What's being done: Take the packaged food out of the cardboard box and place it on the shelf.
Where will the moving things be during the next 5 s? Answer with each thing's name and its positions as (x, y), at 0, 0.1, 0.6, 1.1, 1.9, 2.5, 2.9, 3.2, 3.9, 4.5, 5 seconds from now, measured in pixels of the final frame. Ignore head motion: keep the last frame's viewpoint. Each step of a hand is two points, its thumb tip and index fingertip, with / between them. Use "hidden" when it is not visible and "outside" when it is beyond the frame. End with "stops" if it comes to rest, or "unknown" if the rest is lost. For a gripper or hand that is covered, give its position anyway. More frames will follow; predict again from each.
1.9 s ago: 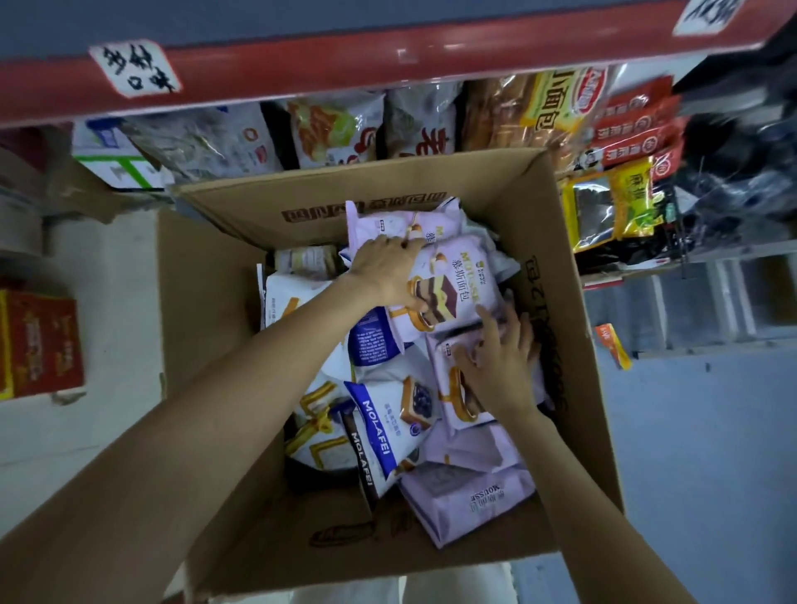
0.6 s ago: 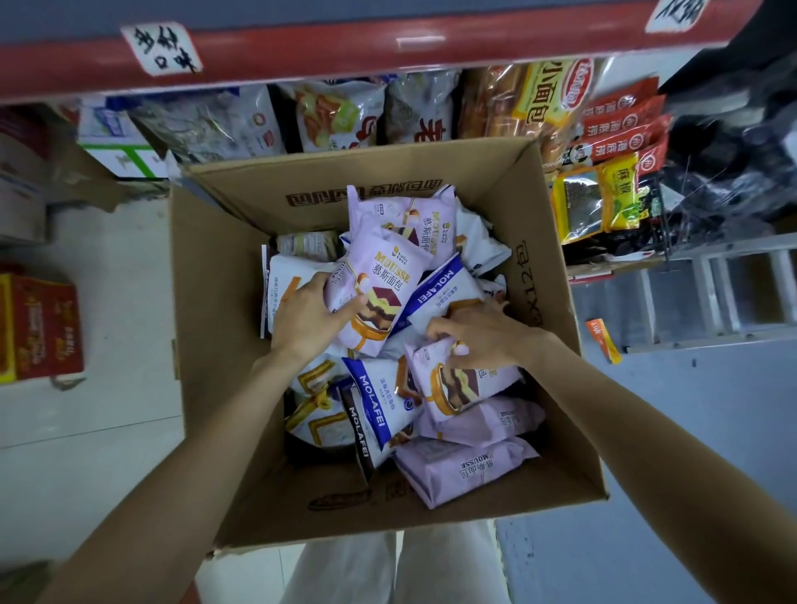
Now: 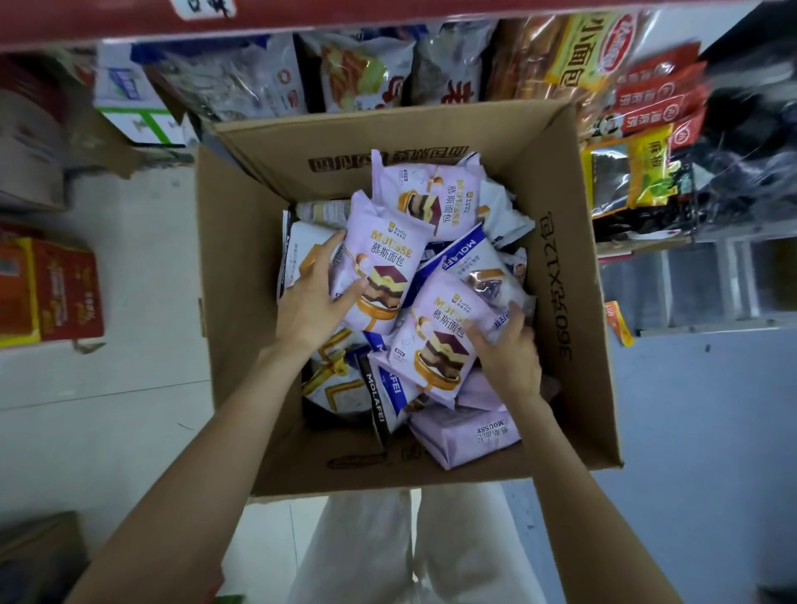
purple mousse bread packet: (380, 262) (381, 264) (299, 278) hidden hidden hidden hidden hidden hidden hidden hidden
purple mousse bread packet: (442, 334) (438, 335) (424, 310) hidden hidden hidden hidden hidden hidden hidden hidden
purple mousse bread packet: (426, 196) (426, 196) (426, 196) (426, 196) (426, 196) (426, 196) (426, 196) (426, 196) (426, 196) (426, 203) (435, 213)
purple mousse bread packet: (479, 392) (479, 392) (479, 392) (479, 392) (479, 392) (479, 392) (479, 392) (479, 392) (479, 392) (474, 379) (491, 321)
left hand: (365, 276)/(340, 233) (366, 277)/(342, 234) (276, 285)/(225, 238) unknown
right hand: (463, 326)/(507, 307) (447, 320)/(493, 304) (437, 298)/(474, 222) unknown

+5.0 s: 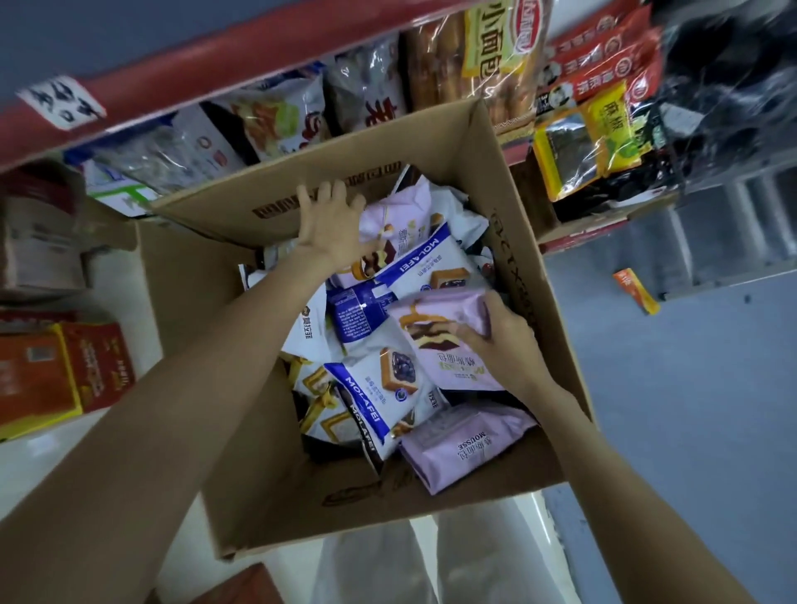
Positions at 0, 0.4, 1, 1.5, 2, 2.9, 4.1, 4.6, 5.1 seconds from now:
purple mousse bread packet: (389, 232) (363, 226) (260, 331) (43, 364) hidden hidden hidden hidden hidden
purple mousse bread packet: (448, 336) (433, 347) (403, 312) (284, 318) hidden hidden hidden hidden hidden
purple mousse bread packet: (464, 443) (464, 443) (464, 443) (464, 443) (464, 443) (464, 443) (464, 443) (464, 443) (448, 402)
left hand: (385, 239)/(349, 204) (354, 237)/(319, 204) (240, 347)/(250, 335) (22, 395)/(68, 368) unknown
right hand: (450, 323)/(466, 299) (457, 377)/(464, 302) (414, 340)/(450, 311) (333, 290)/(358, 243) unknown

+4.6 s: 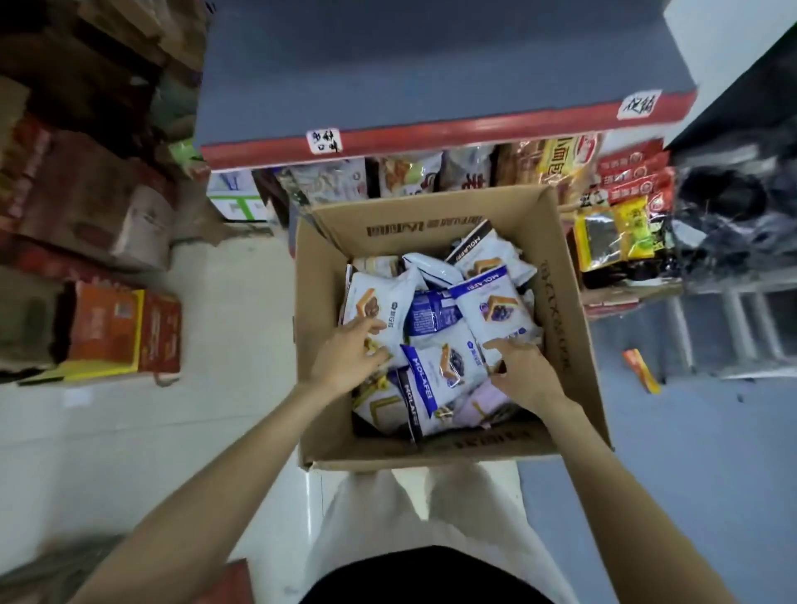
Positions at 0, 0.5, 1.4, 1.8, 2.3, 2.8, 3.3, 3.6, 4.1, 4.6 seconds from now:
purple mousse bread packet: (479, 402) (491, 390) (515, 351) (504, 298) hidden hidden hidden hidden hidden hidden
white and blue blueberry toast packet: (446, 365) (448, 361) (440, 363) (362, 316) outside hidden hidden hidden hidden outside
left hand: (388, 345)/(385, 322) (430, 359)/(398, 337) (436, 358)/(415, 343) (349, 317)/(330, 311) outside unknown
right hand: (494, 374)/(486, 344) (500, 389)/(499, 362) (515, 363)/(523, 331) (509, 308)/(522, 267) unknown

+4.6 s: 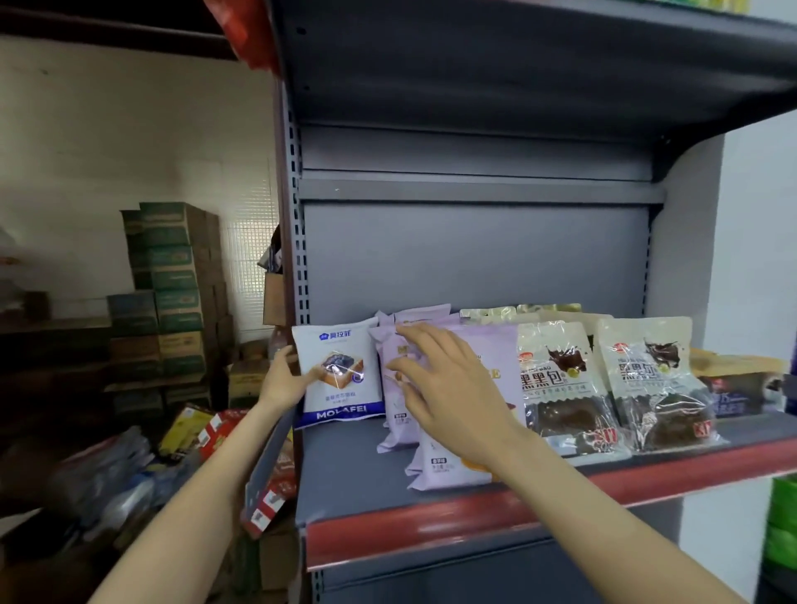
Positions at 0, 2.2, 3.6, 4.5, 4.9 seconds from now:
white and blue blueberry toast packet: (337, 371) hidden (317, 393) (317, 393) hidden
white and blue blueberry toast packet: hidden outside outside (363, 358) (342, 381)
dark blue mousse bread packet: hidden outside outside (68, 447) (131, 447)
left hand: (329, 367)/(297, 352) outside outside (39, 496)/outside (116, 495)/(104, 447)
right hand: (413, 388)/(400, 369) outside outside (390, 333)/(393, 299) (373, 348)/(358, 323)

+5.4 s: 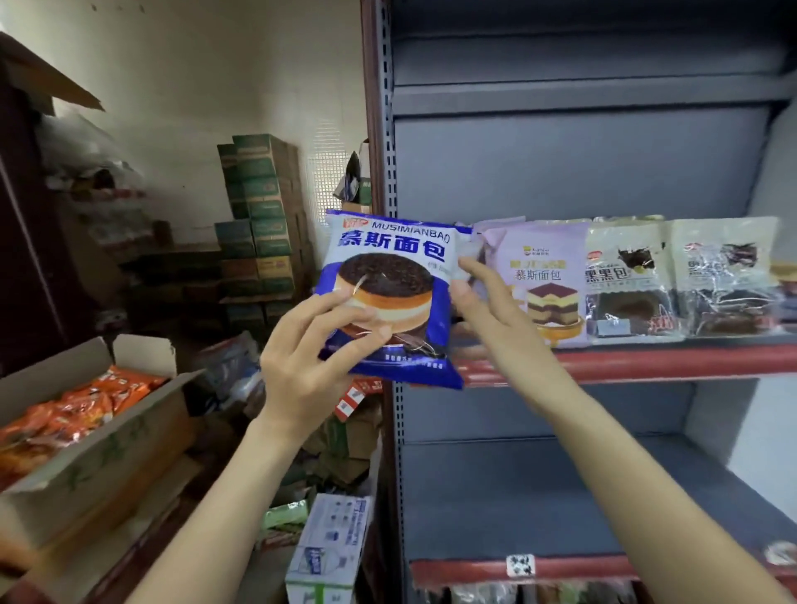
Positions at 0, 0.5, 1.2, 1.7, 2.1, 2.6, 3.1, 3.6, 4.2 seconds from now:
dark blue mousse bread packet: (392, 299) (565, 485) (456, 447) (440, 427) stops
left hand: (378, 336)/(376, 314) (475, 496)/(477, 466) (446, 534)/(413, 504) (432, 523)/(412, 502) (508, 549)/(509, 549) outside outside outside outside
right hand: (450, 281)/(446, 255) (594, 527)/(610, 431) (467, 464)/(482, 421) (454, 444)/(467, 411) (554, 554)/(547, 542) outside outside outside outside

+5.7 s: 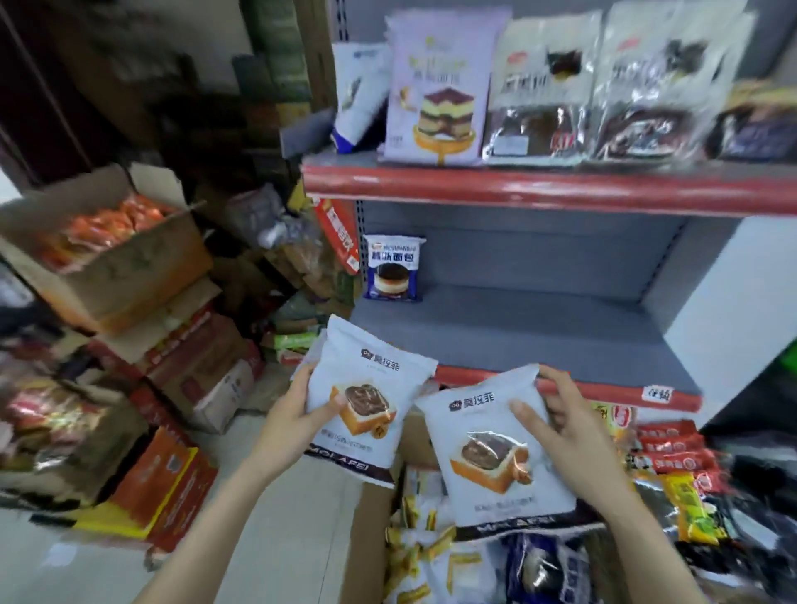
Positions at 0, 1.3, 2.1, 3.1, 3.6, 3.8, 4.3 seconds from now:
white and brown chocolate toast packet: (365, 401) (346, 101) (289, 86) hidden hidden hidden hidden
white and brown chocolate toast packet: (501, 455) (382, 74) (317, 106) (294, 95) hidden hidden hidden
left hand: (353, 386)/(338, 363) (337, 99)/(337, 107) (313, 91)/(326, 89) (306, 183)/(322, 184) (416, 493)/(420, 480) (420, 529)/(418, 506) (450, 526)/(435, 488)
right hand: (511, 406)/(521, 376) (424, 5)/outside (323, 107)/(343, 79) (392, 226)/(391, 218) (510, 552)/(506, 530) (505, 583)/(507, 555) (488, 512)/(485, 472)

